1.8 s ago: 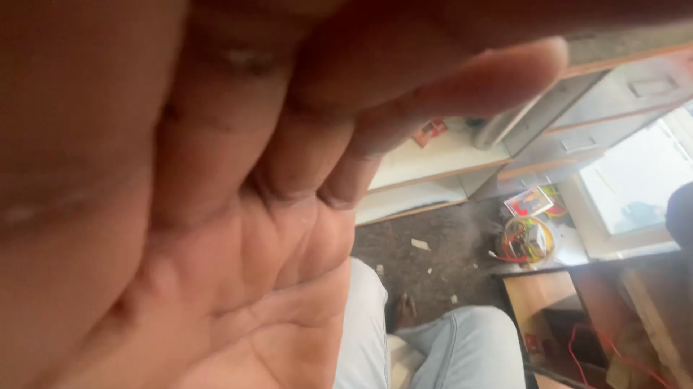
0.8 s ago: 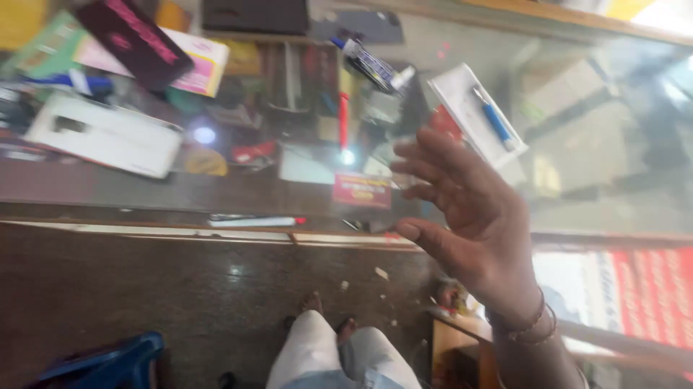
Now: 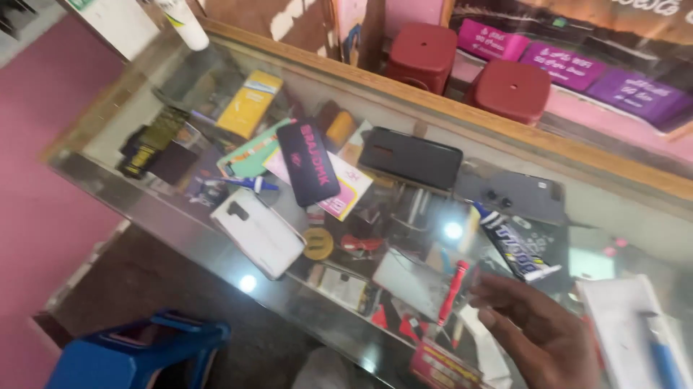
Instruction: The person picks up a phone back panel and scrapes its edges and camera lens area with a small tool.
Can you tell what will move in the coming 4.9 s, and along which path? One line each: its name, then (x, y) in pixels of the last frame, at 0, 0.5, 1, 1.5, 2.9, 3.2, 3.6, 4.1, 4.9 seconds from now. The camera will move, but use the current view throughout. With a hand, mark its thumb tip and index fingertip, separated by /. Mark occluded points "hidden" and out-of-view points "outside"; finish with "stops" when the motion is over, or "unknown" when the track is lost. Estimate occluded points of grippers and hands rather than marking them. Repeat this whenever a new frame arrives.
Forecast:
smartphone with exposed back: (307, 162) (307, 162) (307, 162) (355, 128) (380, 167) (395, 163) (424, 177) (447, 171) (377, 170)
left hand: (137, 237)/(107, 115) (141, 181)/(118, 96) (299, 227)/(304, 203) (309, 217)/(309, 204) (375, 174)/(389, 161) (371, 179)/(403, 163) (376, 172)/(401, 154) (376, 194)/(381, 181) (354, 171)/(361, 163)
right hand: (489, 306)/(489, 272) (479, 178)/(482, 153) (377, 162)/(394, 129) (376, 187)/(391, 139) (401, 175)/(397, 159) (389, 184)/(406, 154) (437, 172)/(402, 182) (436, 180)/(449, 150) (508, 143)/(510, 121)

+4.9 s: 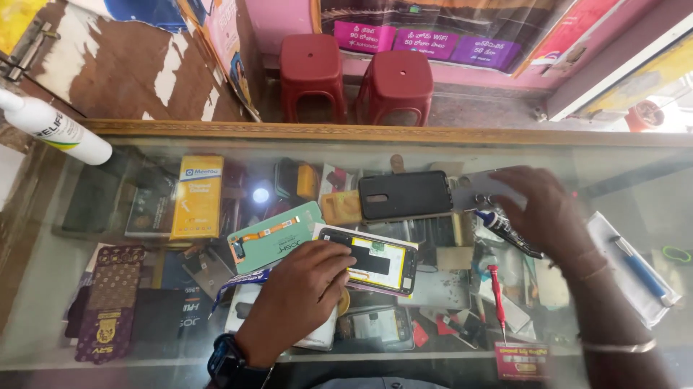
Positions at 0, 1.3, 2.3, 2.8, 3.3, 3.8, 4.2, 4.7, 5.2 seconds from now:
smartphone with exposed back: (368, 260) (343, 237) stops
black camera lens cover: (484, 200) (536, 159) (351, 279) (411, 273) (383, 253) (322, 254) (326, 243) (316, 252) (319, 251)
left hand: (347, 278)/(351, 263) (327, 278)/(326, 252) (337, 282)/(333, 249) (295, 276)/(300, 256) (297, 260)/(297, 239) (316, 264)/(316, 240) (319, 254)/(320, 234) (310, 247)/(314, 241) (316, 246)/(315, 241)
right hand: (491, 199)/(488, 176) (544, 168)/(540, 159) (367, 287)/(355, 262) (436, 269)/(410, 286) (398, 267)/(390, 250) (338, 267)/(337, 247) (339, 257)/(340, 240) (336, 257)/(336, 245) (339, 256)/(340, 247)

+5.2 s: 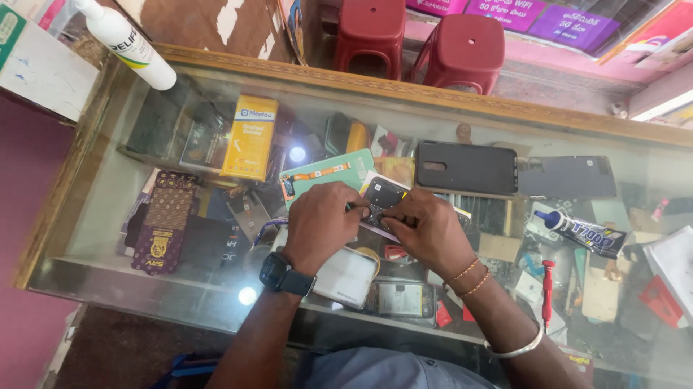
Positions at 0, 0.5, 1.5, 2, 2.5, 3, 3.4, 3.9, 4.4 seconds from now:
smartphone with exposed back: (392, 203) (392, 203) (435, 221) (464, 241) stops
grey phone back panel: (566, 177) (566, 177) (566, 177) (565, 202) (629, 194) (425, 229) (400, 227) (409, 247) (448, 290)
black camera lens cover: (372, 215) (376, 219) (373, 194) (389, 213) stops
T7000 glue tube: (585, 233) (585, 233) (585, 233) (585, 233) (585, 233) (585, 233) (585, 233) (585, 233) (573, 249)
pink and white screen protector packet: (384, 186) (384, 186) (405, 210) (393, 224) stops
left hand: (365, 209)/(364, 205) (365, 204)/(361, 198) (371, 214)/(372, 170) (392, 271)/(385, 229) (366, 276)/(357, 234) (425, 207)/(430, 178) (363, 181)/(401, 168) (352, 199)/(423, 186) (445, 238)/(460, 240)
right hand: (386, 224)/(389, 215) (392, 221)/(394, 219) (436, 263)/(464, 212) (586, 225)/(590, 179) (642, 197)/(655, 177) (460, 230)/(452, 217) (513, 254)/(500, 251) (440, 246)/(441, 254) (608, 260)/(613, 252)

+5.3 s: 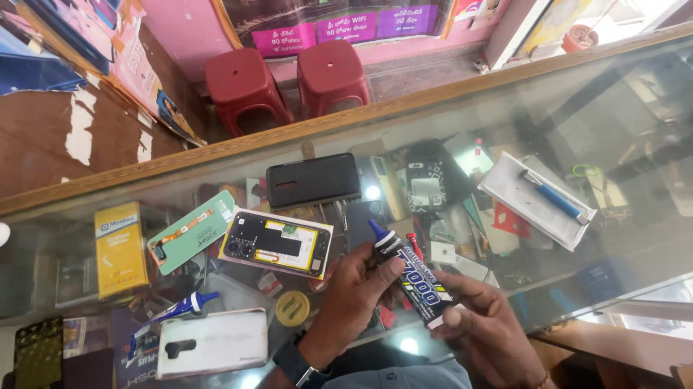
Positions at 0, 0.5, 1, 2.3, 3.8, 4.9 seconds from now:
grey phone back panel: (363, 229) (363, 229) (379, 266) (509, 311) (338, 356) (336, 283)
T7000 glue tube: (414, 279) (377, 271) (465, 233) (431, 219) stops
blue-handled scraper tool: (556, 197) (556, 197) (556, 197) (556, 197) (548, 203) (404, 213)
left hand: (398, 263)/(402, 256) (378, 286)/(376, 278) (392, 334)/(392, 294) (323, 317)/(324, 293) (284, 316)/(329, 268) (306, 226)/(357, 208)
right hand: (451, 312)/(431, 280) (413, 281)/(400, 285) (482, 242)/(475, 248) (562, 329)/(552, 335) (552, 208)/(556, 193) (398, 219)/(398, 216)

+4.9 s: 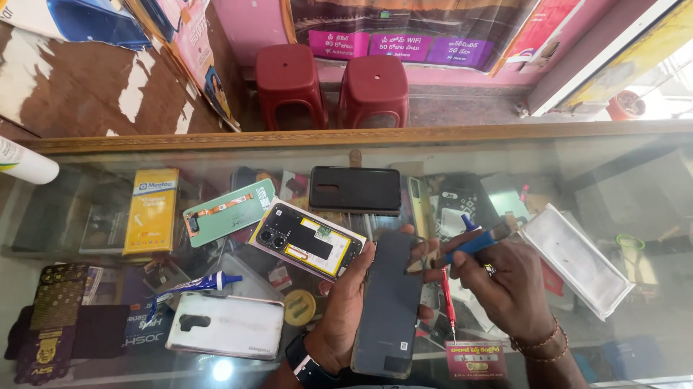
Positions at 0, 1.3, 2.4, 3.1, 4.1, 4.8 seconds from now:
grey phone back panel: (389, 305) (404, 318) (387, 278) (372, 253) (370, 243) (409, 274)
blue-handled scraper tool: (468, 247) (451, 251) (407, 294) (418, 329) (425, 319) (432, 246)
left hand: (366, 240)/(416, 232) (381, 249)/(431, 246) (359, 228)/(394, 203) (333, 202)/(364, 175) (322, 188)/(362, 155) (361, 211)/(409, 192)
right hand: (454, 251)/(451, 247) (429, 253)/(427, 238) (394, 297)/(388, 283) (405, 332)/(396, 315) (399, 306)/(401, 308) (410, 256)/(410, 247)

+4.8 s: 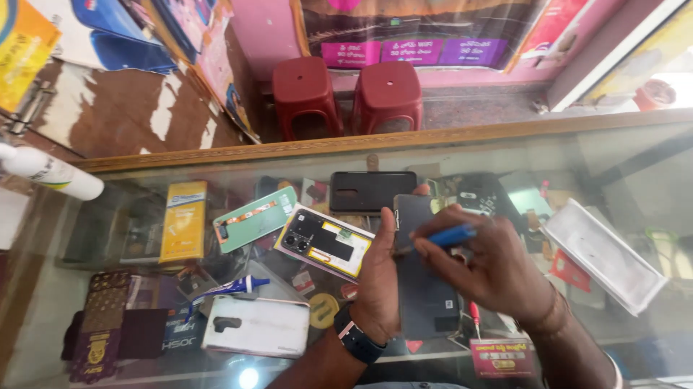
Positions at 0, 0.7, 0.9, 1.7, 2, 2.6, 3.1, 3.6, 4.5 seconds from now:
grey phone back panel: (426, 270) (430, 283) (437, 300) (428, 295) (420, 284) (410, 269) (401, 263) (411, 272) (405, 253)
blue-handled scraper tool: (444, 237) (471, 232) (491, 228) (503, 228) (475, 222) (502, 212) (475, 249) (511, 251) (496, 268)
left hand: (378, 211)/(423, 191) (391, 220)/(444, 217) (397, 224)/(456, 221) (390, 219)/(442, 198) (387, 218)/(445, 223) (372, 206)/(422, 199) (362, 200)/(416, 193) (375, 206)/(431, 200) (361, 192)/(416, 183)
right hand: (425, 251)/(426, 244) (442, 241)/(429, 225) (457, 228)/(446, 212) (457, 218)/(454, 208) (452, 213)/(450, 209) (472, 211)/(468, 197) (456, 250)/(447, 235) (476, 254)/(468, 241) (470, 278)/(462, 264)

